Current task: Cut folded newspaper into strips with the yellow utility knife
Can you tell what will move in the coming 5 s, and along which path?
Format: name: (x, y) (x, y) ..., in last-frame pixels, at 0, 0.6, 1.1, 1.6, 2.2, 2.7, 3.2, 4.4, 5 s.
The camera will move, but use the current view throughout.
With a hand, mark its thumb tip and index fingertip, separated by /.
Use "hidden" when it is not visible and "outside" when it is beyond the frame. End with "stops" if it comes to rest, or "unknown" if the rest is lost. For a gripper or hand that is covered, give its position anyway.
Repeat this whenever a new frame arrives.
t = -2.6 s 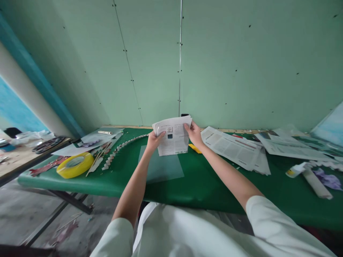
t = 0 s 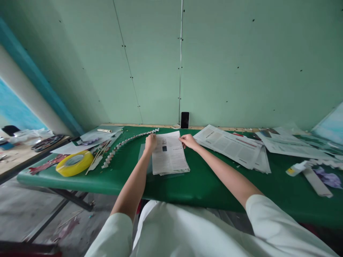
folded newspaper: (169, 153) (173, 159) (173, 159) (172, 160) (172, 160) (176, 142) (185, 150) (177, 142) (177, 142)
left hand: (157, 134)/(157, 137) (175, 148)/(175, 142) (174, 148)/(175, 143) (174, 148)/(175, 143) (171, 142)/(173, 139) (165, 131)/(164, 129) (173, 139)/(170, 139) (165, 135)/(166, 133) (166, 136)/(166, 133)
right hand: (176, 138)/(180, 142) (178, 143)/(180, 147) (178, 145)/(181, 148) (180, 146)/(182, 148) (179, 143)/(180, 145) (186, 126)/(186, 128) (180, 130)/(180, 131) (192, 137)/(199, 144) (192, 139)/(200, 146)

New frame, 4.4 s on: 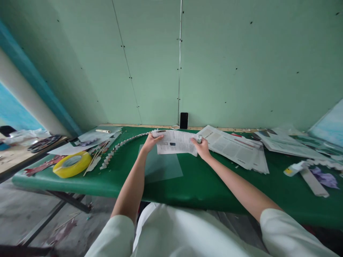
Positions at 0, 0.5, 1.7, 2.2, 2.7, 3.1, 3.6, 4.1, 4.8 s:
folded newspaper: (176, 143) (177, 143) (162, 161) (164, 160) (167, 166) (174, 166) (180, 149) (179, 147) (181, 150)
left hand: (164, 136)/(165, 134) (165, 137)/(165, 134) (170, 139)/(164, 137) (172, 146)/(170, 142) (175, 152)/(177, 143) (177, 150)/(175, 136) (173, 144)/(174, 142) (172, 142)/(173, 140) (174, 144)/(175, 142)
right hand: (191, 138)/(198, 145) (191, 140)/(199, 147) (174, 166)/(180, 171) (173, 162)/(180, 165) (175, 155)/(182, 158) (181, 150)/(189, 155) (194, 140)/(198, 147) (189, 143)/(193, 151) (190, 143)/(189, 142)

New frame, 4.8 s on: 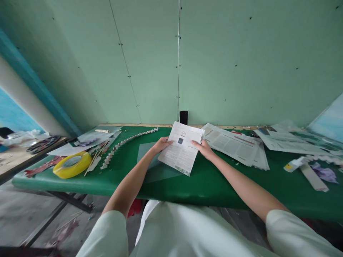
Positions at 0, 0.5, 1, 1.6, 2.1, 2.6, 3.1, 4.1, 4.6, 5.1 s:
folded newspaper: (182, 148) (181, 142) (180, 150) (179, 147) (178, 140) (176, 143) (180, 143) (183, 149) (182, 147) (180, 143)
left hand: (174, 142)/(175, 141) (171, 140)/(174, 138) (168, 139)/(169, 141) (167, 133)/(170, 132) (173, 133)/(175, 132) (174, 137)/(172, 135) (177, 137)/(175, 136) (184, 144)/(182, 141) (182, 141)/(181, 139) (177, 137)/(176, 135)

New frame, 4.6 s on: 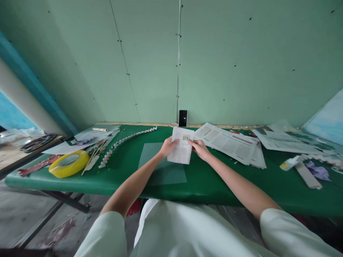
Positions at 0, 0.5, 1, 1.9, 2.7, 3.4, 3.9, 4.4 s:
folded newspaper: (181, 146) (179, 141) (180, 135) (182, 135) (187, 141) (185, 141) (187, 164) (177, 160)
left hand: (181, 139)/(180, 138) (176, 135)/(175, 133) (176, 135)/(174, 136) (180, 140)/(176, 136) (184, 147)/(183, 139) (182, 147)/(180, 141) (175, 135)/(180, 146) (176, 142)/(172, 147)
right hand: (188, 138)/(189, 144) (182, 145)/(184, 149) (184, 143)/(184, 149) (186, 142)/(186, 147) (198, 131)/(197, 136) (196, 133)/(196, 137) (186, 150)/(193, 154) (183, 152)/(188, 155)

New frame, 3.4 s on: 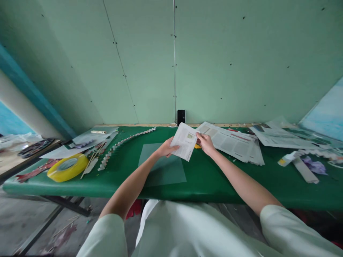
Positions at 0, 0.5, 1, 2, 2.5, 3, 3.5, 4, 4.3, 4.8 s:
folded newspaper: (184, 141) (187, 164) (177, 160) (170, 153) (175, 142) (183, 145) (183, 145) (181, 144) (179, 143) (176, 146)
translucent plastic sheet: (162, 163) (162, 163) (162, 163) (162, 163) (162, 163) (141, 189) (140, 189) (151, 165) (160, 152) (163, 149)
left hand: (181, 147)/(178, 141) (174, 136)/(179, 146) (175, 142)/(171, 147) (167, 144)/(167, 146) (162, 131)/(165, 135) (174, 204)/(174, 171) (168, 220)/(172, 184) (160, 175)/(172, 156) (182, 162)/(184, 152) (170, 160)/(167, 152)
right hand: (195, 133)/(194, 137) (185, 150)/(192, 153) (182, 152)/(187, 155) (184, 150)/(180, 144) (184, 144)/(184, 150) (189, 140)/(193, 147) (190, 140)/(193, 147) (188, 143)/(190, 148) (187, 145)/(190, 152) (183, 152)/(181, 149)

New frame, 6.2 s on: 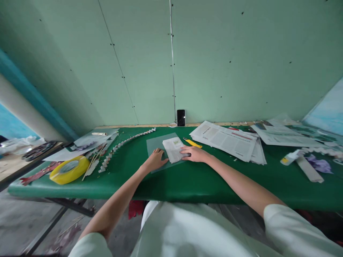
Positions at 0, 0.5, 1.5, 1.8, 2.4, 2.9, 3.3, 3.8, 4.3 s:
folded newspaper: (175, 149) (175, 149) (175, 149) (175, 149) (174, 150) (174, 150) (180, 144) stops
left hand: (167, 159)/(165, 154) (168, 158)/(170, 152) (168, 158)/(169, 152) (165, 158)/(169, 151) (168, 158)/(171, 154) (170, 154)/(171, 154) (170, 154)/(171, 145) (170, 158)/(175, 152) (181, 151)/(184, 146)
right hand: (182, 160)/(178, 154) (181, 161)/(177, 148) (181, 160)/(177, 152) (180, 160)/(176, 150) (179, 159)/(176, 151) (177, 161)/(175, 151) (188, 143)/(184, 140) (190, 142)/(186, 141) unknown

